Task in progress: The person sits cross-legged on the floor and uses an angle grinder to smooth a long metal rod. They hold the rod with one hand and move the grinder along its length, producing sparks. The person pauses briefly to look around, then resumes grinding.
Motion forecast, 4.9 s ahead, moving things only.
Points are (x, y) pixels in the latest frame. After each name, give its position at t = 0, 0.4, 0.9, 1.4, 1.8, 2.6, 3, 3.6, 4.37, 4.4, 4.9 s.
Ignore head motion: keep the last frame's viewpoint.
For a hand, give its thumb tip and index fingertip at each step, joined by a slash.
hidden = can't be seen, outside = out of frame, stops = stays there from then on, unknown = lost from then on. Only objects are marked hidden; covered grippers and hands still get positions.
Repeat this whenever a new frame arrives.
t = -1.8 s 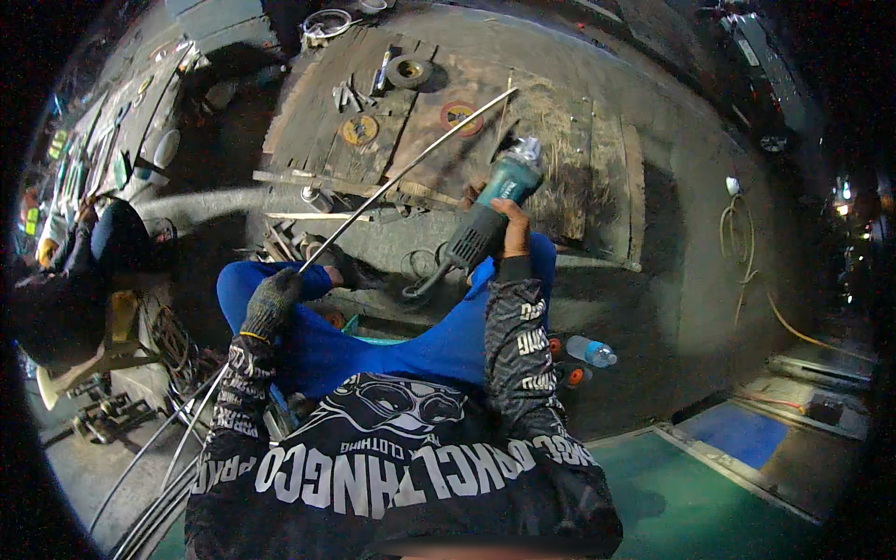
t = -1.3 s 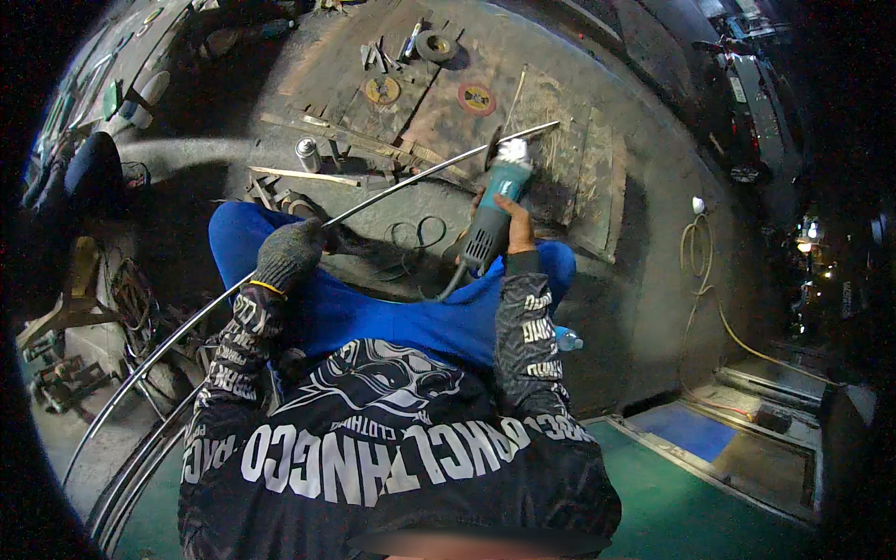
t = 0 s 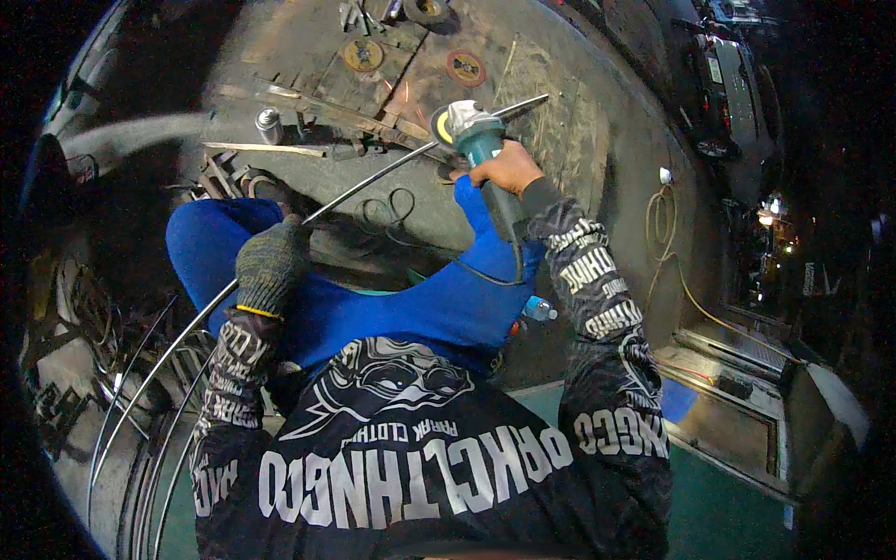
teal angle grinder: (483, 147) (544, 124) (568, 110) (543, 115) (496, 140) (430, 173) (468, 156) (562, 111) (536, 109) (531, 113) (415, 176)
long metal rod: (343, 197) (347, 196) (346, 201) (334, 201) (329, 201) (326, 200) (330, 205) (340, 197) (335, 198) (333, 199) (316, 203)
right hand: (469, 180)/(490, 164) (529, 143)/(540, 145) (554, 121)/(560, 125) (530, 130)/(534, 135) (480, 166)/(497, 163) (421, 211)/(434, 189) (462, 189)/(479, 175) (547, 123)/(558, 128) (522, 125)/(531, 128) (516, 131)/(526, 133) (405, 209)/(421, 186)

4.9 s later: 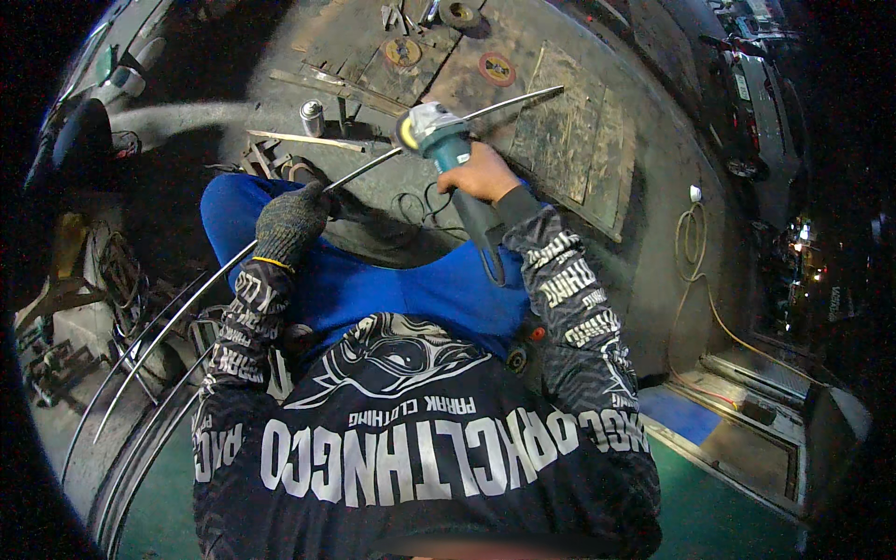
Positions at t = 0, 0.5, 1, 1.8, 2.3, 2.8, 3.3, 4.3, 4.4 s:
teal angle grinder: (452, 155) (439, 155) (552, 102) (568, 95) (487, 130) (432, 153) (449, 148) (562, 95) (569, 90)
left hand: (326, 199)/(319, 199) (322, 196)/(313, 198) (308, 214)/(302, 210) (307, 217)/(301, 212) (322, 201)/(310, 205) (319, 201)/(308, 203) (320, 199)/(310, 203) (313, 204)/(304, 204) (311, 204)/(304, 204)
right hand: (442, 185)/(458, 166) (436, 187)/(451, 160) (541, 121)/(553, 122) (553, 106)/(562, 114) (473, 153)/(494, 139) (424, 184)/(443, 154) (440, 181)/(462, 154) (547, 115)/(543, 115) (556, 108)/(552, 110)

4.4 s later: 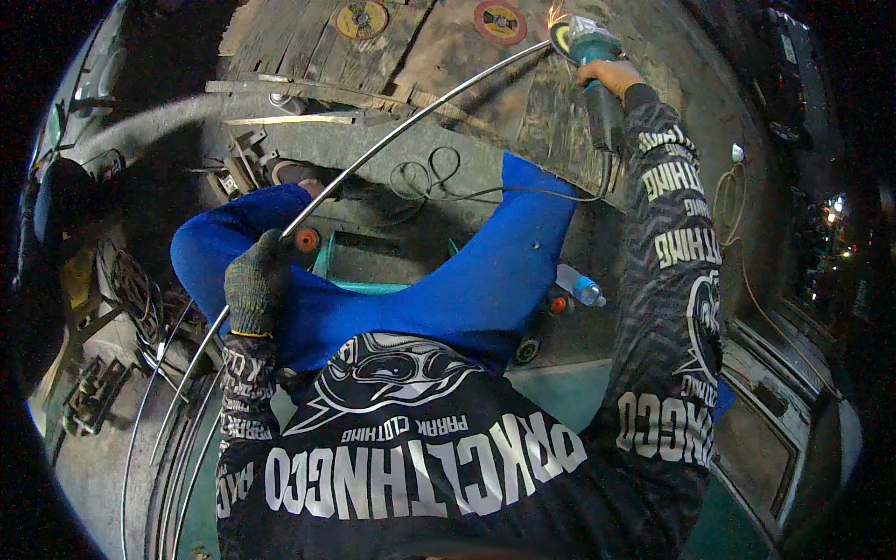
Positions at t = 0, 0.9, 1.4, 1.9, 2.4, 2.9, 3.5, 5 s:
teal angle grinder: (596, 57) (612, 49) (549, 74) (468, 120) (411, 159) (404, 166) (450, 140) (605, 57)
long metal rod: (333, 186) (337, 187) (325, 195) (321, 198) (313, 205) (317, 200) (318, 198) (340, 190)
left hand: (284, 244)/(279, 240) (287, 242)/(282, 241) (293, 236)/(281, 242) (297, 230)/(289, 232) (297, 239)/(292, 229) (301, 233)/(296, 224) (300, 231)/(292, 225) (298, 246)/(288, 245)
right hand: (579, 79)/(575, 80) (593, 67)/(590, 66) (523, 100)/(548, 97) (453, 160)/(484, 137) (401, 205)/(429, 165) (401, 206)/(427, 172) (436, 182)/(468, 151) (587, 74)/(590, 72)

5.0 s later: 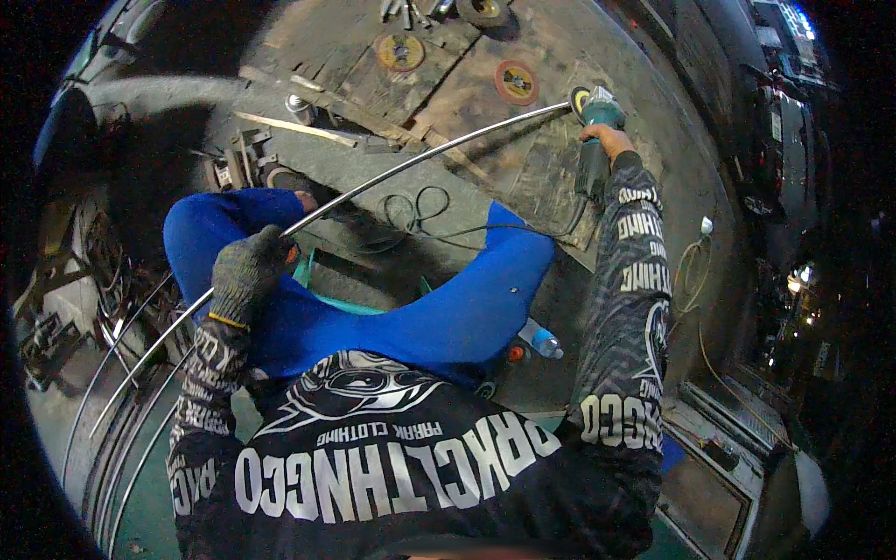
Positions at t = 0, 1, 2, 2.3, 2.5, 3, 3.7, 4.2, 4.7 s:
teal angle grinder: (601, 122) (436, 179) (482, 167) (545, 136) (579, 129) (617, 114) (532, 131) (443, 167) (408, 187)
left hand: (288, 245)/(277, 242) (293, 237)/(286, 229) (292, 231)/(280, 230) (285, 233)/(276, 230) (282, 238)/(274, 234) (276, 239)/(269, 237) (291, 233)/(277, 233) (297, 233)/(284, 230) (306, 235)/(295, 224)
right hand: (581, 135)/(584, 134) (418, 214)/(447, 189) (462, 197)/(490, 182) (522, 156)/(542, 156) (557, 146)/(566, 148) (598, 122)/(593, 124) (509, 156)/(527, 150) (422, 205)/(454, 183) (392, 229)/(426, 198)

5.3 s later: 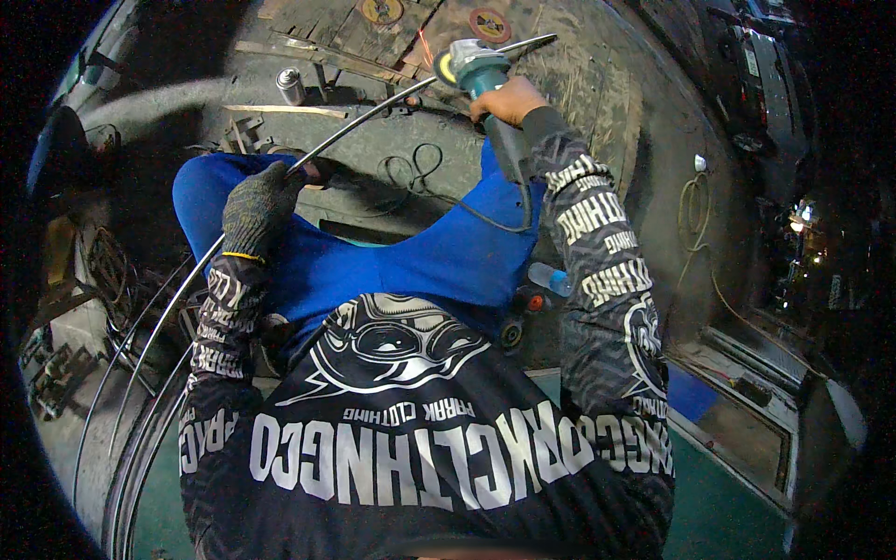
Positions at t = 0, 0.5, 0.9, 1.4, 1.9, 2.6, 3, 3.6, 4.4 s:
teal angle grinder: (487, 84) (556, 55) (584, 49) (545, 55) (454, 99) (409, 112) (402, 120) (451, 99) (534, 71)
right hand: (467, 113)/(491, 105) (533, 73)/(538, 71) (568, 58)/(562, 60) (527, 74)/(533, 72) (440, 130)/(467, 111) (398, 148)/(427, 122) (394, 156)/(420, 130) (435, 134)/(464, 116) (515, 93)/(524, 94)

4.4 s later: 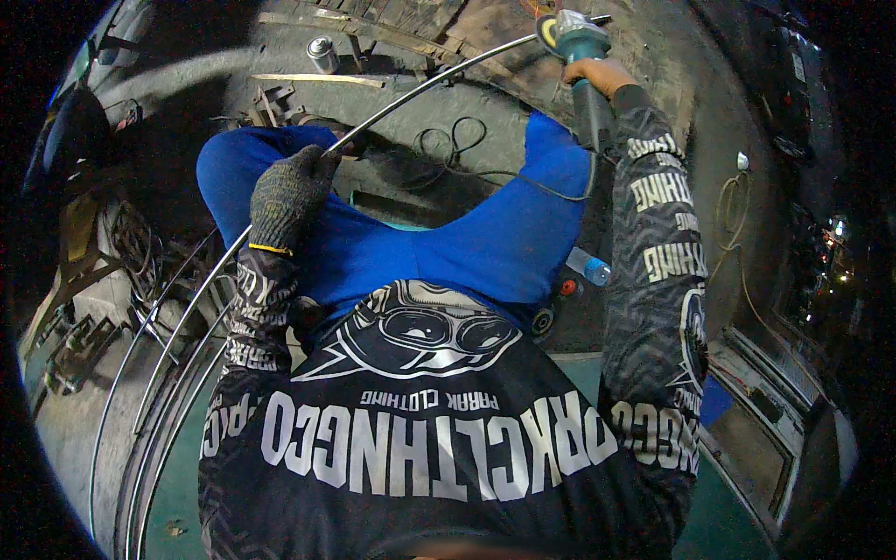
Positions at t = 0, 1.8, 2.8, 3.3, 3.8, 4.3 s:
teal angle grinder: (584, 55) (508, 71) (458, 93) (525, 64) (614, 44) (634, 34)
left hand: (336, 153)/(322, 161) (341, 147)/(336, 152) (346, 146)/(332, 151) (339, 145)/(323, 155) (324, 153)/(305, 168) (318, 166)/(306, 172)
right hand: (563, 75)/(572, 77) (488, 102)/(513, 89) (449, 130)/(472, 105) (507, 93)/(537, 81) (590, 60)/(597, 61) (615, 42)/(609, 43)

